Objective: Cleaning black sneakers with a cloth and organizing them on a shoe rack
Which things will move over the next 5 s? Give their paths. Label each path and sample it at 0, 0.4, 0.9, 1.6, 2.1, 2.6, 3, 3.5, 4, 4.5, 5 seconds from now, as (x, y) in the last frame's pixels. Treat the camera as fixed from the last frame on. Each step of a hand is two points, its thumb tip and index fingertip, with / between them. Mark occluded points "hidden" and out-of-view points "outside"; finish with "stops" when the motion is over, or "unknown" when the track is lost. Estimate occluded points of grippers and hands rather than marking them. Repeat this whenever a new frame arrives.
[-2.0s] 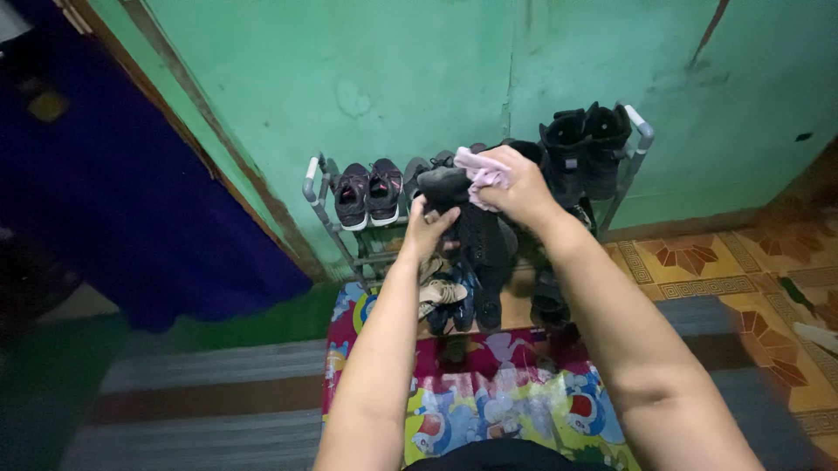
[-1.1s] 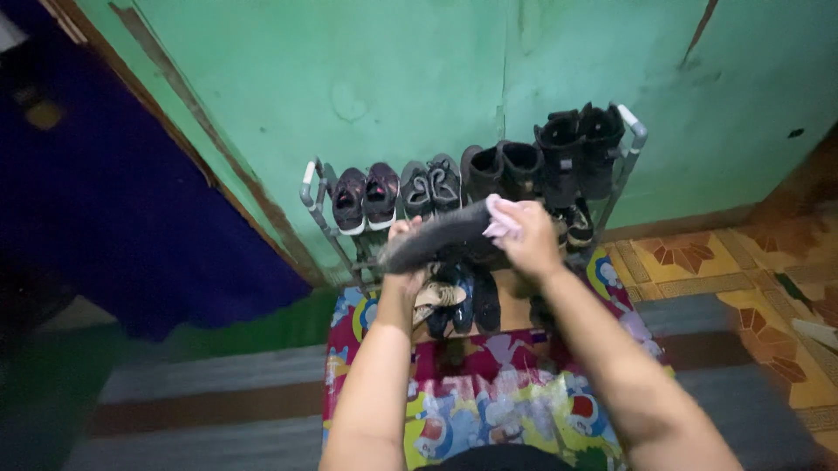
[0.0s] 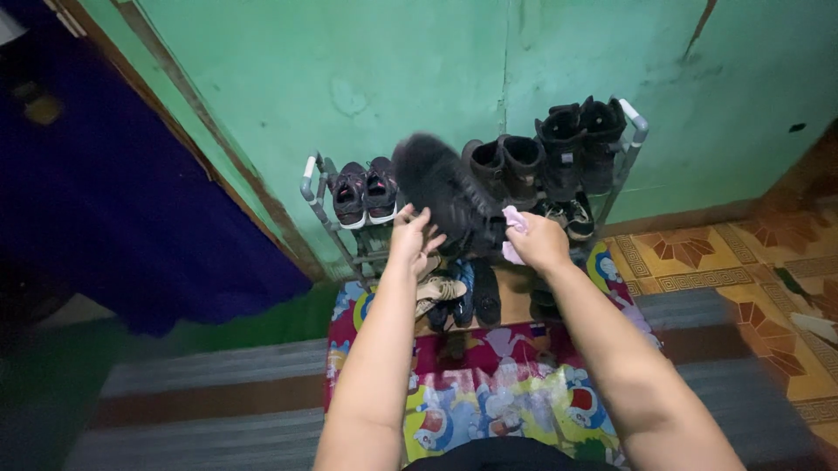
pink cloth: (513, 232) (524, 237) (542, 263) (555, 305) (537, 296) (530, 289) (527, 288) (535, 285) (526, 283) (509, 284) (515, 305)
black sneaker: (448, 194) (472, 189) (503, 218) (519, 254) (504, 257) (503, 254) (501, 252) (498, 252) (486, 251) (474, 254) (481, 242)
left hand: (427, 210)/(414, 205) (477, 234)/(451, 212) (513, 264)/(480, 249) (523, 292)/(509, 288) (499, 308)/(494, 288) (510, 306)/(498, 270) (512, 297)/(505, 265) (515, 284)/(500, 257) (499, 282)/(485, 258) (487, 284)/(471, 257) (483, 314)/(476, 302)
right hand: (508, 231)/(510, 219) (522, 233)/(526, 222) (539, 259)/(545, 251) (547, 292)/(554, 291) (531, 288)/(541, 292) (527, 279)/(539, 285) (526, 274)/(539, 277) (532, 260)/(530, 271) (521, 261)/(523, 273) (504, 261)/(505, 271) (509, 295)/(509, 292)

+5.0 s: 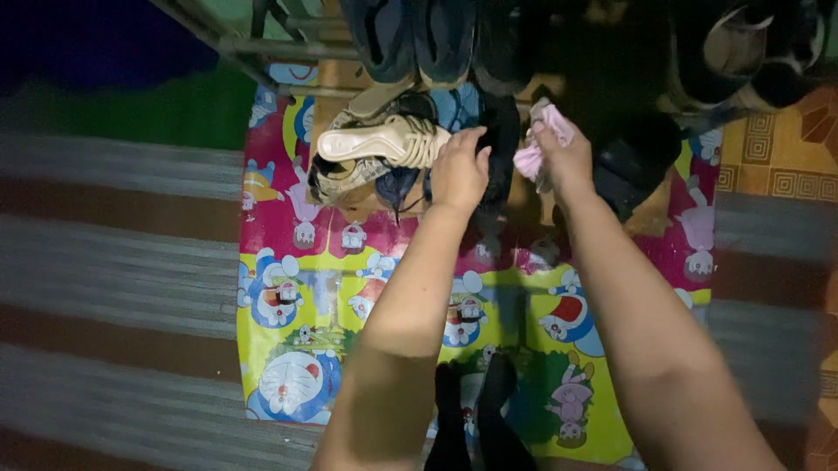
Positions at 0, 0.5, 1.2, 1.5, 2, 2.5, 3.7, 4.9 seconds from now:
pink cloth: (541, 140) (533, 160) (546, 161) (562, 167) (595, 158) (677, 39) outside hidden
black sneaker: (498, 150) (507, 132) (522, 131) (535, 135) (549, 108) outside outside outside
left hand: (487, 149)/(482, 127) (495, 183)/(475, 163) (508, 180)/(494, 156) (522, 179)/(503, 155) (511, 138)/(515, 137) (545, 28)/outside outside outside
right hand: (538, 124)/(539, 117) (519, 174)/(539, 148) (535, 175)/(547, 164) (551, 179)/(565, 165) (580, 171)/(581, 149) (655, 50)/(666, 9) outside unknown

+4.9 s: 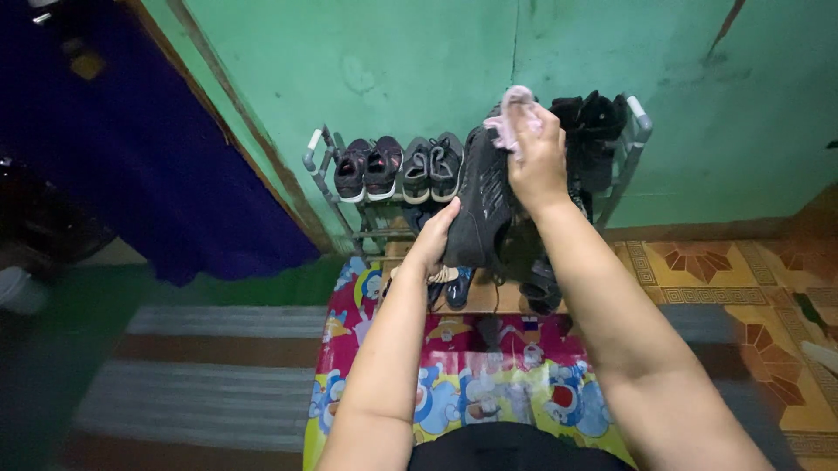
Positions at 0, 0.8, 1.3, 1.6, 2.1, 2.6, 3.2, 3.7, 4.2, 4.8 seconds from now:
pink cloth: (513, 118) (505, 129) (510, 118) (486, 155) (509, 124) (534, 110) (541, 101) (557, 100) (498, 169) (491, 189)
black sneaker: (486, 196) (485, 190) (485, 190) (482, 194) (484, 194) (492, 195) (493, 194) (500, 190) (479, 177) (458, 166)
left hand: (454, 201)/(473, 204) (457, 199)/(470, 195) (457, 199)/(466, 194) (453, 199)/(462, 192) (454, 201)/(465, 195) (455, 203)/(469, 201) (454, 200)/(476, 207) (460, 201)/(483, 212) (443, 194)/(473, 202) (424, 191)/(460, 190)
right hand: (520, 149)/(518, 103) (516, 156)/(503, 126) (525, 148)/(510, 111) (502, 184)/(483, 155) (522, 159)/(508, 122) (542, 146)/(534, 105) (548, 137)/(544, 94) (558, 127)/(563, 98) (511, 195)/(493, 164) (500, 214)/(485, 184)

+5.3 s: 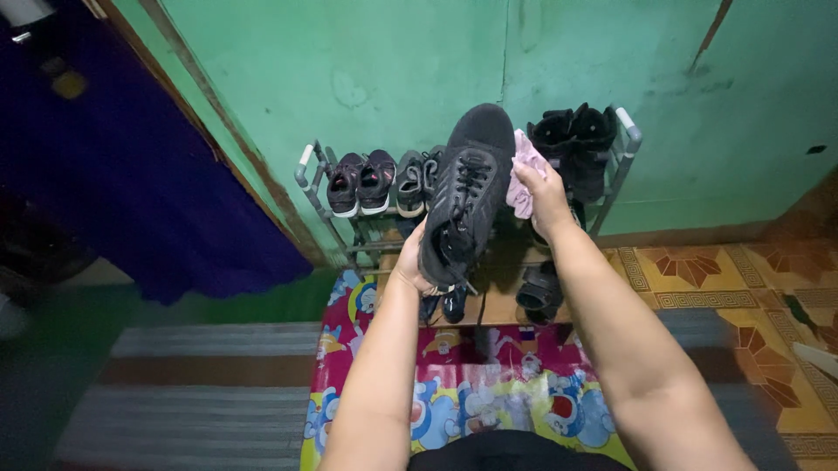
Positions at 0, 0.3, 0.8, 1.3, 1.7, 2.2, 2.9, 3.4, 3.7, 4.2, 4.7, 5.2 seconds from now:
pink cloth: (524, 174) (530, 187) (548, 174) (540, 186) (538, 186) (536, 189) (500, 182) (506, 150) (481, 223) (478, 220) (479, 203) (478, 218)
black sneaker: (467, 194) (472, 206) (494, 182) (490, 195) (487, 196) (487, 199) (480, 201) (473, 190) (460, 164) (463, 175) stops
left hand: (431, 213)/(462, 213) (435, 219)/(466, 223) (470, 231)/(450, 232) (463, 209)/(455, 207) (457, 231)/(453, 229) (454, 231)/(460, 237) (462, 224)/(464, 233) (456, 216)/(463, 216) (446, 197)/(450, 198) (449, 208)/(456, 212) (448, 213)/(455, 221) (449, 214)/(456, 219)
right hand: (518, 167)/(516, 150) (508, 179)/(508, 172) (529, 166)/(535, 160) (522, 178)/(527, 168) (521, 178)/(527, 172) (520, 181)/(526, 178) (501, 201)/(512, 174) (501, 169)/(505, 148) (484, 233)/(487, 210) (488, 240)/(479, 213) (489, 221)/(482, 194) (486, 233)/(483, 210)

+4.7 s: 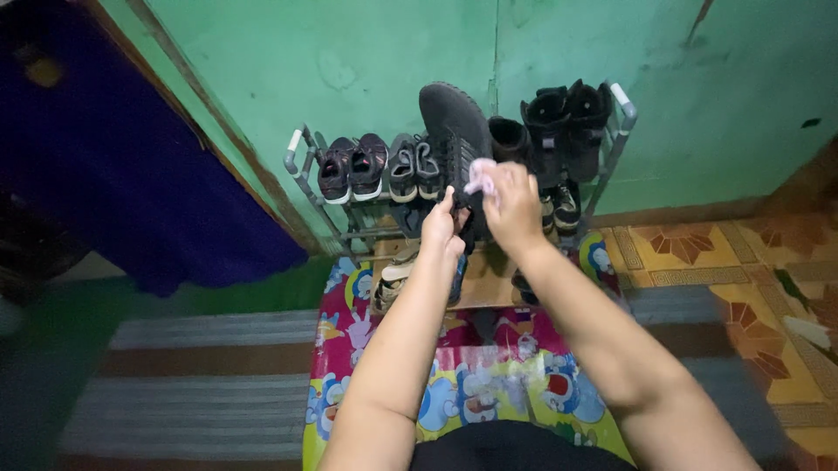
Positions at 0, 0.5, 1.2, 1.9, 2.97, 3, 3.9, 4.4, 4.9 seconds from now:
pink cloth: (481, 177) (480, 193) (507, 165) (525, 159) (528, 167) (518, 177) (562, 183) (522, 218) (497, 204)
black sneaker: (457, 150) (459, 150) (486, 171) (492, 199) (491, 192) (489, 191) (494, 188) (459, 201) (452, 222)
left hand: (449, 187)/(456, 196) (450, 189)/(457, 194) (471, 204)/(459, 199) (471, 213)/(457, 209) (464, 203)/(449, 202) (464, 202)/(449, 201) (456, 205)/(440, 195) (445, 197)/(457, 203) (451, 226)/(426, 211)
right hand: (491, 196)/(483, 168) (487, 209)/(485, 184) (517, 180)/(512, 158) (529, 177)/(525, 161) (527, 193)/(523, 171) (524, 197)/(520, 174) (545, 170)/(550, 156) (514, 205)/(525, 191) (495, 209)/(498, 187)

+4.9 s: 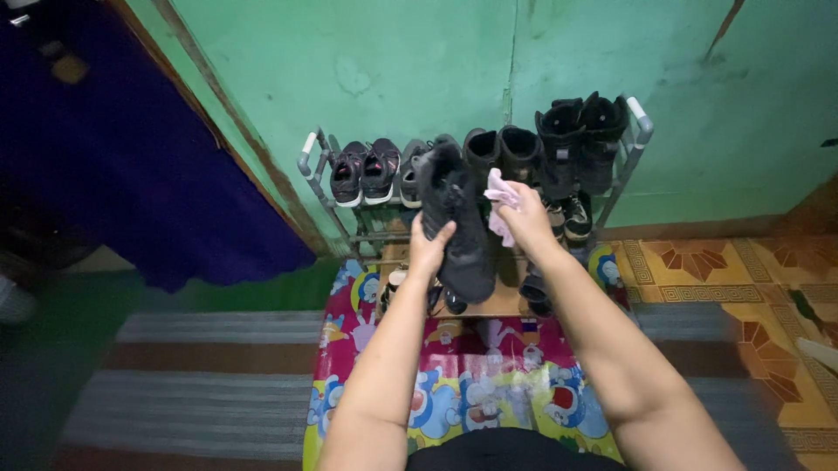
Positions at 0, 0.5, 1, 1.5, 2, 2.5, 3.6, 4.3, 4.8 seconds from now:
pink cloth: (500, 203) (516, 203) (470, 208) (488, 194) (515, 178) (540, 186) (512, 190) (508, 178) (531, 174)
black sneaker: (454, 220) (470, 231) (465, 238) (472, 226) (481, 229) (480, 232) (481, 238) (476, 241) (487, 255)
left hand: (454, 224)/(430, 209) (467, 236)/(446, 207) (474, 244)/(457, 209) (471, 243)/(457, 209) (474, 241)/(460, 206) (475, 235)/(463, 203) (474, 229)/(478, 236) (464, 240)/(475, 243) (481, 248)/(485, 246)
right hand: (498, 208)/(501, 186) (513, 194)/(507, 181) (483, 226)/(471, 206) (499, 210)/(495, 190) (523, 183)/(516, 171) (546, 176)/(537, 162) (512, 206)/(513, 188) (512, 192)/(506, 172) (532, 175)/(526, 165)

